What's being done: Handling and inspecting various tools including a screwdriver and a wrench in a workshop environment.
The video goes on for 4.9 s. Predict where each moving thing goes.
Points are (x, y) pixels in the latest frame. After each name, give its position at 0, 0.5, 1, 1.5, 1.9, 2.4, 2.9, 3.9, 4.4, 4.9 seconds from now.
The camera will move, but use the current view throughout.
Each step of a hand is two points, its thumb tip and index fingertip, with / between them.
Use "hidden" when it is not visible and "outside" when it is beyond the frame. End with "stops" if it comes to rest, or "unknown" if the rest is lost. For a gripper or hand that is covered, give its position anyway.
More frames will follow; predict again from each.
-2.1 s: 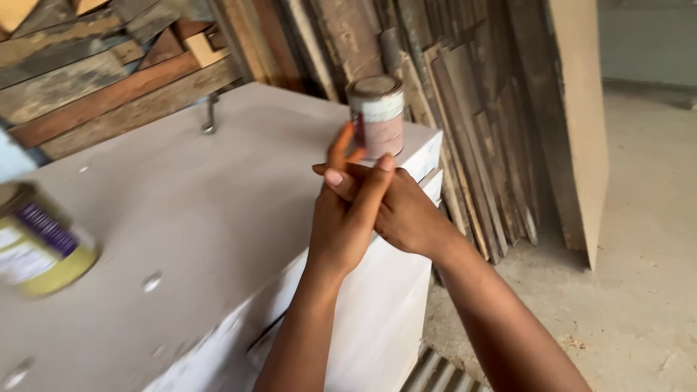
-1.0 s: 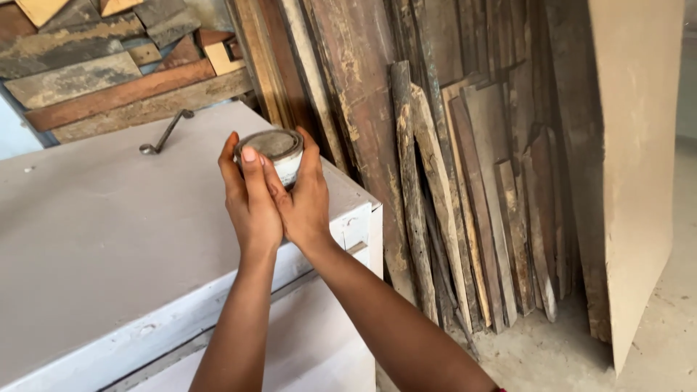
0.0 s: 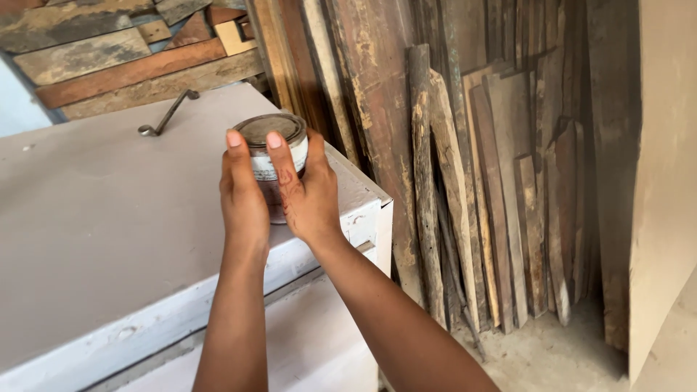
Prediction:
white and pink paint can: (272, 163) (262, 145) (287, 102) (300, 98) (307, 89) (318, 85) (319, 90) (331, 85) (355, 100) (342, 154)
left hand: (227, 138)/(257, 134) (204, 112)/(238, 108) (236, 70)/(263, 100) (258, 61)/(276, 98) (261, 47)/(288, 97) (269, 44)/(295, 98) (269, 50)/(295, 100) (286, 48)/(302, 92) (323, 72)/(323, 106) (300, 128)/(300, 139)
right hand: (275, 138)/(290, 130) (262, 110)/(278, 106) (264, 80)/(309, 101) (280, 77)/(327, 86) (285, 66)/(328, 91) (296, 61)/(332, 93) (296, 61)/(337, 97) (310, 60)/(346, 94) (343, 81)/(368, 104) (337, 148)/(362, 123)

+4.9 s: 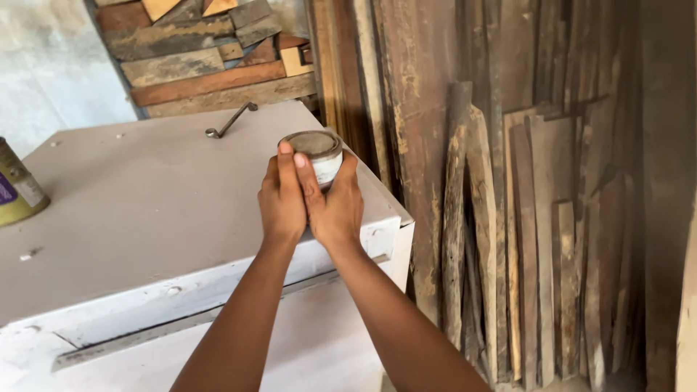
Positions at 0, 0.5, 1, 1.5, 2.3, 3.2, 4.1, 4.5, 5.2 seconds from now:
white and pink paint can: (316, 168) (177, 252) hidden hidden hidden hidden hidden hidden hidden
left hand: (283, 147)/(298, 159) (93, 216)/(108, 208) unknown
right hand: (299, 159)/(336, 151) (161, 235)/(176, 190) outside unknown

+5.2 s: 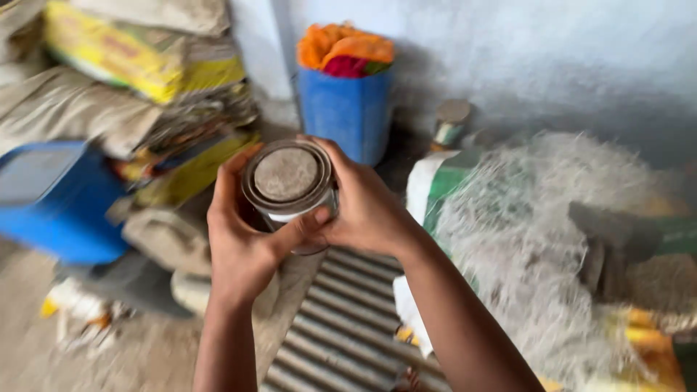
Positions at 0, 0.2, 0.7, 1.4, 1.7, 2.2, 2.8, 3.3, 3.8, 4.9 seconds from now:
white and pink paint can: (291, 194) (350, 146) (468, 75) (470, 128) (463, 155) (463, 174) (470, 176) hidden hidden hidden
left hand: (324, 216)/(264, 152) (373, 169)/(329, 123) (476, 92)/(463, 51) (470, 143)/(471, 111) (462, 166)/(466, 143) (458, 185)/(463, 164) (455, 165)/(454, 167) (460, 134)/(465, 134) (337, 159)/(340, 174) outside
right hand: (293, 244)/(302, 137) (347, 197)/(358, 113) (457, 113)/(488, 58) (467, 152)/(486, 125) (460, 159)/(474, 158) (445, 183)/(459, 176) (449, 161)/(454, 151) (464, 130)/(472, 128) (325, 173)/(345, 171) outside

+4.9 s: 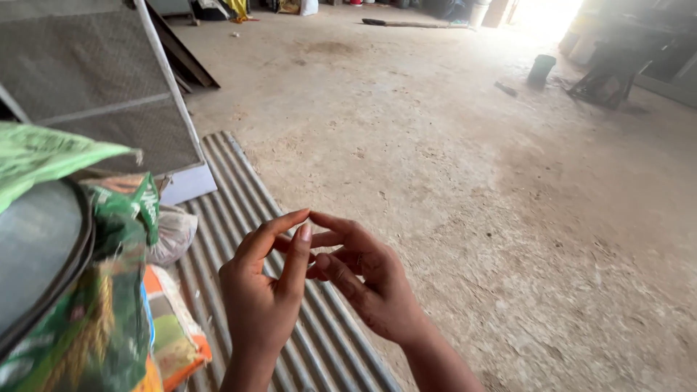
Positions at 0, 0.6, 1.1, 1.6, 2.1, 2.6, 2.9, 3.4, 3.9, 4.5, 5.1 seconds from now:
left hand: (305, 230)/(304, 213) (326, 132)/(321, 118) (361, 95)/(355, 79) (404, 68)/(398, 49) (414, 32)/(410, 23) (425, 2)/outside outside outside outside outside outside
right hand: (320, 257)/(312, 217) (331, 142)/(327, 121) (367, 99)/(360, 81) (412, 63)/(404, 50) (418, 40)/(412, 32) (429, 3)/outside outside outside outside outside outside

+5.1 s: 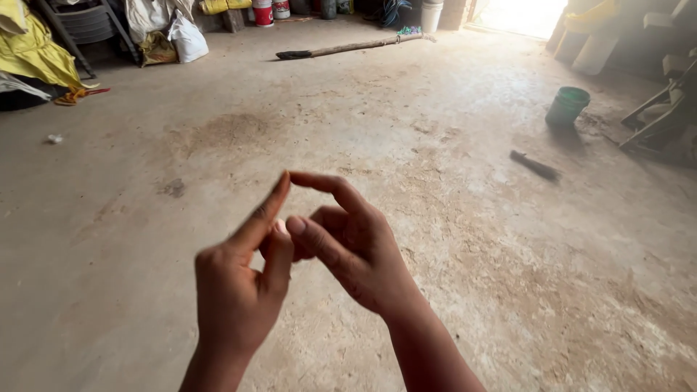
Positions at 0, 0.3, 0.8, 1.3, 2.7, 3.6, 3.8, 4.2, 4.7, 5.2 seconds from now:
left hand: (286, 222)/(281, 176) (314, 181)/(304, 141) (230, 154)/(214, 125) (65, 140)/(64, 147) outside outside outside outside outside outside
right hand: (297, 222)/(292, 180) (316, 176)/(313, 147) (232, 152)/(224, 132) (84, 141)/(77, 146) outside outside outside outside outside outside

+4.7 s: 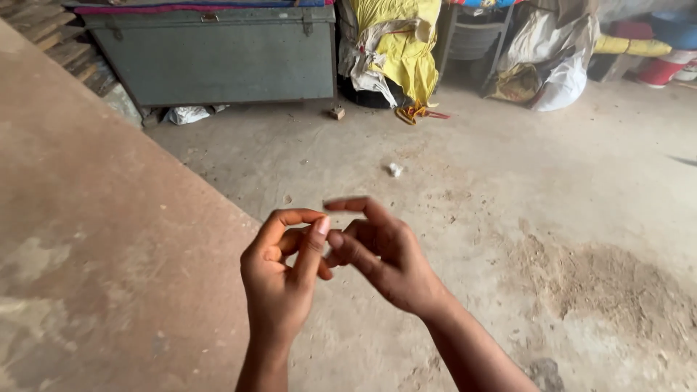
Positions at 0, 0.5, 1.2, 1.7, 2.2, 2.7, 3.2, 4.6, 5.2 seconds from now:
left hand: (324, 223)/(324, 224) (332, 124)/(336, 128) (286, 26)/(309, 20) (336, 17)/(321, 14) outside outside outside outside outside
right hand: (335, 238)/(326, 210) (331, 161)/(320, 152) (309, 40)/(309, 21) outside/(327, 6) (274, 8)/(273, 15) outside outside outside outside

